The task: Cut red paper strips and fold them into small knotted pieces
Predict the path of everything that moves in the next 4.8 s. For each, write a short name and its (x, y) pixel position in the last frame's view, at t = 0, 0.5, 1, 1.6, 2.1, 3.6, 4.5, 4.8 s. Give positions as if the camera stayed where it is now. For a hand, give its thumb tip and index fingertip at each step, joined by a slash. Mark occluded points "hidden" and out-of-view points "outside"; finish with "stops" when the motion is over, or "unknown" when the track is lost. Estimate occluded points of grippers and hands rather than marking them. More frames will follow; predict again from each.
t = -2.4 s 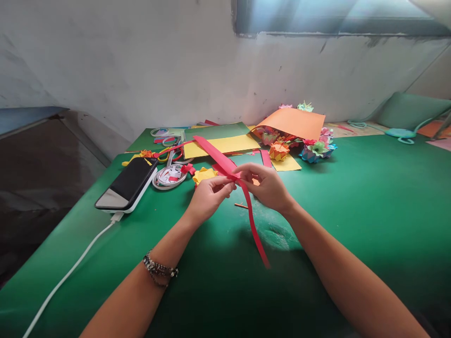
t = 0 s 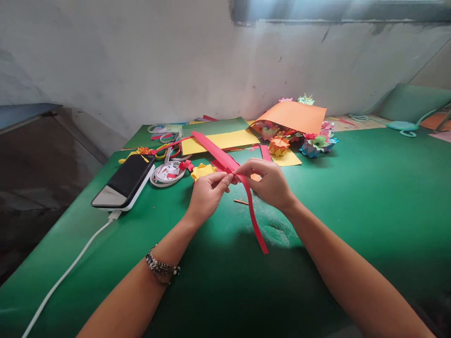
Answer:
narrow red paper strip: (250, 199) (252, 201) (251, 203) (247, 203) (250, 200) (264, 171) (245, 165) (242, 163)
left hand: (235, 174)/(236, 191) (238, 177)/(231, 176) (240, 179)/(232, 176) (234, 174)/(229, 176) (240, 178)/(234, 175) (237, 175)/(232, 172) (235, 178)/(238, 172) (235, 178)/(234, 169)

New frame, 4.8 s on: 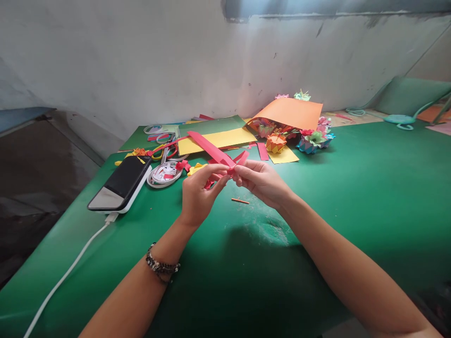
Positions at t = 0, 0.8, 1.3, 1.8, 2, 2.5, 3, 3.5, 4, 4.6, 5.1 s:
left hand: (230, 177)/(230, 168) (235, 176)/(236, 179) (230, 170)/(228, 177) (230, 171)/(228, 176) (229, 172)/(233, 176) (232, 175)/(233, 180) (234, 178)/(233, 171) (232, 178)/(234, 171) (230, 177)/(228, 166) (235, 177)/(233, 174) (233, 174)/(231, 166)
right hand: (233, 166)/(236, 177) (228, 172)/(236, 172) (233, 167)/(237, 173) (229, 172)/(231, 177) (229, 170)/(230, 172) (231, 172)/(227, 169) (231, 169)/(229, 173) (233, 168)/(232, 174) (233, 172)/(231, 174) (229, 175)/(230, 173) (228, 173)/(234, 173)

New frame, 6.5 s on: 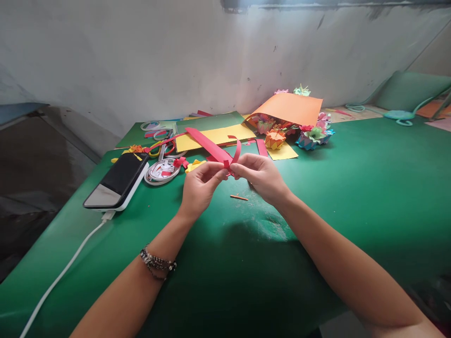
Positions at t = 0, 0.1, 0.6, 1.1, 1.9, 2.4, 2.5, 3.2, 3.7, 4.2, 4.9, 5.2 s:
right hand: (229, 165)/(234, 172) (230, 165)/(233, 173) (228, 167)/(231, 169) (230, 163)/(232, 171) (231, 163)/(228, 168) (227, 170)/(227, 170) (227, 171)/(228, 171) (226, 167)/(224, 170) (226, 168)/(234, 168) (229, 163)/(232, 169) stops

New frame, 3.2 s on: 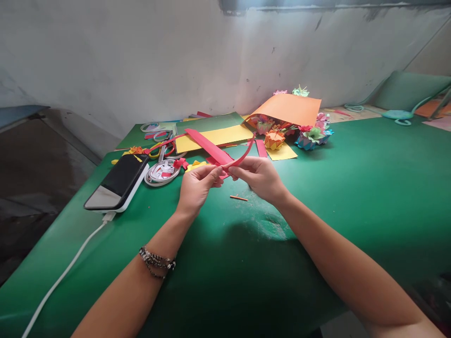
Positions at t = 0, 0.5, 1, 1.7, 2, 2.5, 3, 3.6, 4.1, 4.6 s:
left hand: (227, 168)/(225, 170) (231, 171)/(232, 170) (231, 172)/(231, 169) (233, 176)/(229, 169) (230, 169)/(228, 170) (232, 171)/(228, 171) (232, 172)/(229, 175) (233, 173)/(239, 175) (234, 177)/(230, 169) (234, 177)/(229, 172)
right hand: (226, 167)/(225, 171) (226, 169)/(234, 168) (229, 164)/(232, 170) (232, 163)/(231, 170) (231, 166)/(230, 171) (227, 171)/(233, 172) (226, 167)/(232, 173) (227, 173)/(235, 170) (229, 164)/(232, 174) (228, 166)/(231, 175)

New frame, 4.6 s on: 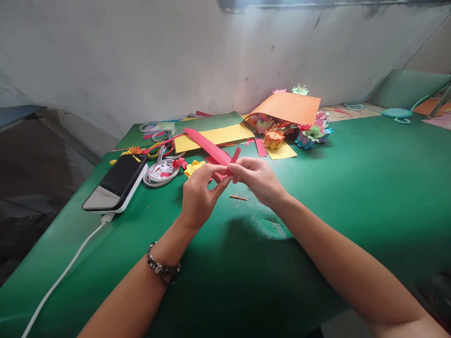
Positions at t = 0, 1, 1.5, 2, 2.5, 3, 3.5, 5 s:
narrow red paper strip: (233, 161) (233, 164) (231, 164) (229, 167) (227, 166) (226, 169) (226, 168) (224, 165)
left hand: (234, 176)/(228, 171) (226, 170)/(231, 173) (232, 173)/(231, 174) (231, 174)/(236, 175) (231, 170)/(233, 170) (229, 175)/(226, 166) (230, 176)/(232, 163) (226, 166)/(225, 171)
right hand: (227, 166)/(230, 174) (226, 171)/(235, 176) (226, 168)/(233, 169) (225, 171)/(232, 172) (228, 170)/(228, 174) (228, 171)/(229, 161) (228, 172)/(229, 167) (225, 171)/(223, 166)

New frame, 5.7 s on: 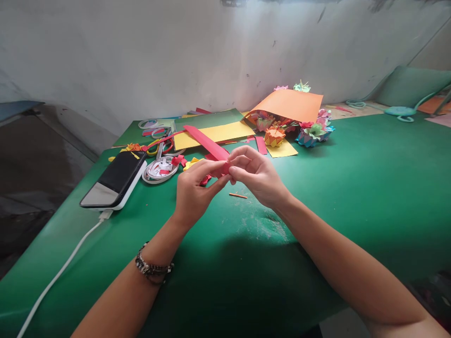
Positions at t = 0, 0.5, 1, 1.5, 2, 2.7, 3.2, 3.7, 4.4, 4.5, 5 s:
right hand: (227, 169)/(231, 163) (223, 169)/(224, 164) (227, 164)/(235, 169) (225, 167)/(228, 165) (228, 166)/(233, 168) (229, 167)/(232, 169) (226, 170)/(229, 172) (231, 171)/(234, 172) (224, 165)/(231, 167) (224, 164)/(230, 167) (223, 167)/(234, 167)

